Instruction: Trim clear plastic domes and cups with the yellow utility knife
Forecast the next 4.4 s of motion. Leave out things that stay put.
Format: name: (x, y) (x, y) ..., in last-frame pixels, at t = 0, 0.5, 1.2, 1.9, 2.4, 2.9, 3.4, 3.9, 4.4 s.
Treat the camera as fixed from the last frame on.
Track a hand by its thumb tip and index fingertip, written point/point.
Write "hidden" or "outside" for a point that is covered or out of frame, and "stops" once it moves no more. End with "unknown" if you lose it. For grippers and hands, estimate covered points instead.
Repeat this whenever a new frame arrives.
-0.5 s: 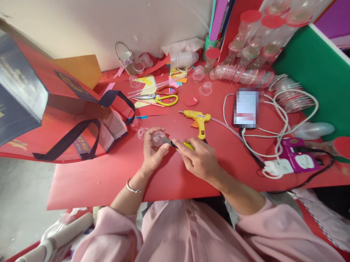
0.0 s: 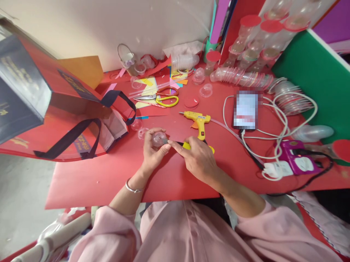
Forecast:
yellow utility knife: (188, 146) (188, 146) (188, 146) (188, 146) (187, 143) (185, 132) (184, 137) (186, 146) (183, 148)
clear plastic dome: (159, 138) (159, 139) (159, 139) (158, 139) (158, 138) (151, 141) (157, 142) (159, 141) hidden
right hand: (186, 149)/(169, 140) (186, 149)/(170, 141) (184, 150)/(170, 142) (185, 149)/(171, 141) (184, 146)/(170, 141) (182, 135)/(165, 132) (173, 137)/(170, 122) (179, 131)/(174, 119) (176, 133)/(168, 125)

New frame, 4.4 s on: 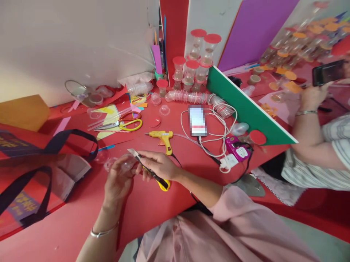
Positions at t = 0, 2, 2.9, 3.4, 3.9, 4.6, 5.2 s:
yellow utility knife: (150, 171) (160, 168) (158, 156) (158, 159) stops
clear plastic dome: hidden (131, 161) (127, 163) (125, 165) stops
right hand: (139, 160)/(132, 152) (149, 158)/(138, 147) (151, 160)/(136, 158) (150, 164)/(134, 163) stops

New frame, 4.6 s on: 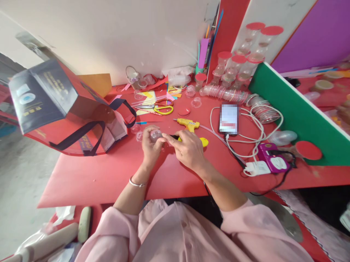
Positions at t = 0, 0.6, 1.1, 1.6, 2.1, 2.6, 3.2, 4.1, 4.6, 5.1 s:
right hand: (173, 141)/(162, 134) (173, 141)/(163, 134) (172, 140)/(165, 131) (178, 136)/(171, 126) (178, 137)/(168, 128) (176, 141)/(162, 134) stops

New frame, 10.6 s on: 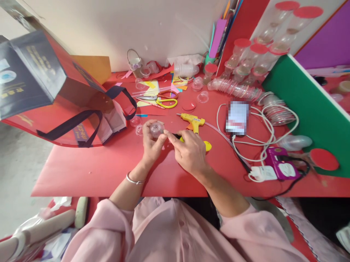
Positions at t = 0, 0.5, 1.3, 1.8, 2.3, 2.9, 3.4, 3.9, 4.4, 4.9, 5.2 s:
left hand: (165, 136)/(156, 123) (165, 136)/(157, 124) (165, 136)/(157, 124) (166, 136)/(157, 125) (163, 131)/(160, 124) (164, 129)/(158, 121) (167, 131)/(156, 124) stops
right hand: (175, 140)/(164, 131) (175, 140)/(164, 131) (175, 141)/(164, 131) (176, 141)/(164, 131) (177, 140)/(166, 129) (179, 137)/(169, 125) (177, 139)/(166, 127) stops

